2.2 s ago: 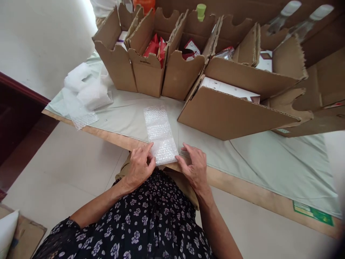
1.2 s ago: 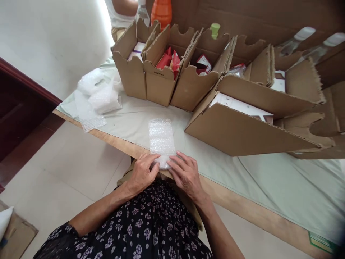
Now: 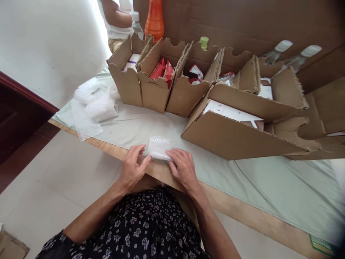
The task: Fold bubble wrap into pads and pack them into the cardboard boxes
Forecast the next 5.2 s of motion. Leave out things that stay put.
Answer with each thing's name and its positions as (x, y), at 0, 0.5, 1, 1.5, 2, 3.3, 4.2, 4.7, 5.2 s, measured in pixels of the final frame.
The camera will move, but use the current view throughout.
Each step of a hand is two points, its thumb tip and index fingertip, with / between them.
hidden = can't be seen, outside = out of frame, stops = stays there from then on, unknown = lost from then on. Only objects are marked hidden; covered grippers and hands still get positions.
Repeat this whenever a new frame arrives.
bubble wrap piece: (160, 148) (164, 166) (225, 174) (292, 138) hidden (293, 176) outside outside outside
cardboard box with white carton: (238, 126) (238, 126) (238, 126) (238, 126) (238, 126) (245, 164) (327, 197) (325, 185) (324, 173)
left hand: (149, 156)/(147, 146) (165, 168)/(165, 160) (187, 171)/(187, 161) (187, 166)/(193, 166) (187, 165)/(194, 165) (198, 170)/(190, 143) (263, 164)/(271, 146) (260, 179)/(253, 147) (272, 180)/(270, 152)
right hand: (169, 160)/(163, 153) (173, 176)/(179, 158) (250, 184)/(244, 176) (308, 129)/(298, 135) (276, 129)/(267, 134) (263, 197)/(269, 183) (307, 235)/(329, 234) (320, 224)/(312, 206) (288, 202)/(330, 202)

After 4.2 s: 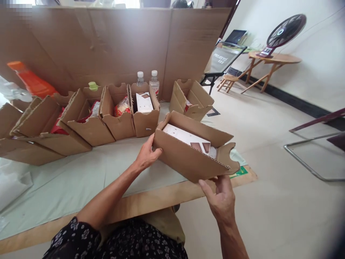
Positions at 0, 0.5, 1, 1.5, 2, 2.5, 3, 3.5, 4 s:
bubble wrap piece: (212, 153) (211, 145) (206, 144) (181, 128) hidden hidden hidden hidden hidden
cardboard box with white carton: (191, 150) (193, 141) (191, 134) (178, 119) (174, 111) (170, 109) stops
cardboard box with white carton: (144, 110) (144, 110) (144, 110) (144, 110) (144, 110) (145, 108) (175, 163) (158, 169) (116, 150)
left hand: (160, 150)/(160, 134) (173, 158)/(159, 139) (178, 154)/(170, 136) (166, 144)/(161, 135) (170, 147)/(166, 137) (168, 147)/(170, 139) (129, 188)/(132, 180) (134, 184)/(129, 168) (105, 176)/(98, 167)
right hand: (201, 178)/(210, 168) (203, 166)/(202, 155) (192, 162)/(207, 147) (175, 141)/(188, 133) (178, 130)/(182, 126) (151, 120)/(148, 116) (213, 184)/(210, 174) (181, 197)/(186, 179) (142, 169)/(145, 157)

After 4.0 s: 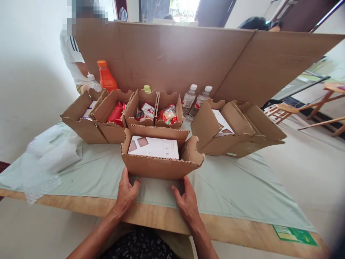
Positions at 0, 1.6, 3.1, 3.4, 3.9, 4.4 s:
cardboard box with white carton: (158, 155) (156, 147) stops
bubble wrap piece: hidden (49, 162) (119, 229) (152, 190) (153, 186) (153, 186)
bubble wrap piece: hidden hidden hidden hidden (49, 145) (30, 157)
left hand: (138, 176)/(133, 164) (73, 167)/(73, 156) (95, 205)/(98, 205) (125, 185)/(130, 176) (62, 166)/(59, 155) (17, 153)/(19, 151)
right hand: (174, 183)/(178, 171) (170, 182)/(174, 172) (152, 217)/(153, 214) (174, 181)/(177, 174) (171, 196)/(170, 190) (172, 196)/(171, 190)

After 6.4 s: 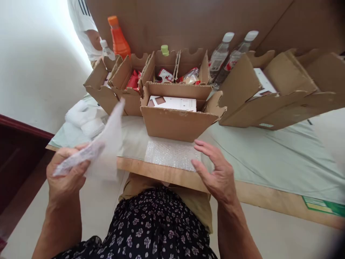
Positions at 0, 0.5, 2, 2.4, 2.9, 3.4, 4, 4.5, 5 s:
bubble wrap piece: (100, 150) (163, 161) (179, 162) (178, 162) (182, 167) (184, 169) (153, 164) (127, 142) (128, 143)
left hand: (92, 164)/(82, 163) (138, 156)/(136, 144) (156, 163)/(153, 169) (157, 159)/(153, 162) (159, 160)/(157, 162) (156, 162)/(156, 156) (131, 148)/(135, 148) (127, 169)/(129, 153) (126, 156)/(128, 153)
right hand: (191, 159)/(192, 146) (182, 167)/(180, 167) (204, 165)/(202, 168) (202, 162)/(206, 158) (208, 171)/(210, 167) (214, 180)/(215, 178) (173, 173)/(165, 171) (133, 165)/(128, 162) (139, 151)/(138, 146)

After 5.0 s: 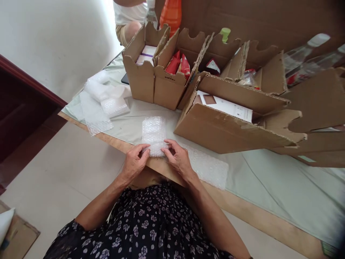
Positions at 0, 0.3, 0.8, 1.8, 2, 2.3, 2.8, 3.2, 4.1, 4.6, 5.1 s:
cardboard box with white carton: (231, 119) (231, 119) (231, 119) (231, 119) (231, 119) (231, 119) (231, 119) (231, 119) (231, 119) (231, 119) (237, 123)
bubble wrap piece: (204, 167) (204, 167) (204, 167) (204, 167) (204, 167) (204, 167) (204, 167) (204, 167) (200, 166) (141, 125) (141, 125)
bubble wrap piece: (154, 137) (153, 136) (152, 139) (150, 136) (150, 152) (181, 163) (290, 125) (267, 123) (259, 126) (259, 126) (260, 129)
left hand: (148, 150)/(150, 147) (147, 147)/(149, 142) (144, 149)/(148, 146) (140, 144)/(139, 137) (152, 152)/(150, 142) (183, 163)/(180, 153) (191, 154)/(198, 140) (183, 151)/(188, 146) (179, 156)/(181, 144) (128, 121)/(121, 104) (210, 136)/(199, 109)
right hand: (164, 148)/(162, 142) (163, 156)/(157, 152) (161, 153)/(157, 146) (156, 141)/(153, 134) (158, 161)/(156, 150) (190, 176)/(188, 160) (323, 122)/(314, 121) (269, 120)/(267, 123) (226, 180)/(226, 172) (222, 176)/(217, 167) (255, 152)/(272, 140)

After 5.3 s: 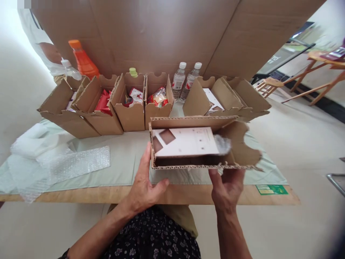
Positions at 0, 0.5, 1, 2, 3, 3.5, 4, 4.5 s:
cardboard box with white carton: (197, 146) (194, 157) (204, 143) (195, 119) (187, 103) stops
bubble wrap piece: (222, 145) (218, 154) (215, 156) (194, 132) hidden hidden hidden hidden
cardboard box with snack bag: (159, 97) (159, 97) (159, 97) (159, 97) (159, 97) (158, 101) (180, 154) (176, 145)
left hand: (159, 173)/(145, 145) (163, 167)/(157, 145) (188, 159)/(177, 139) (180, 138)/(175, 125) (177, 139)/(171, 125) (158, 178)/(165, 172) (135, 170)/(133, 155) (151, 164)/(143, 145)
right hand: (199, 165)/(216, 150) (208, 175)/(219, 165) (209, 175)/(227, 160) (191, 144)/(197, 144) (188, 138)/(189, 132) (164, 110)/(161, 109) (223, 177)/(226, 165) (192, 165)/(193, 161)

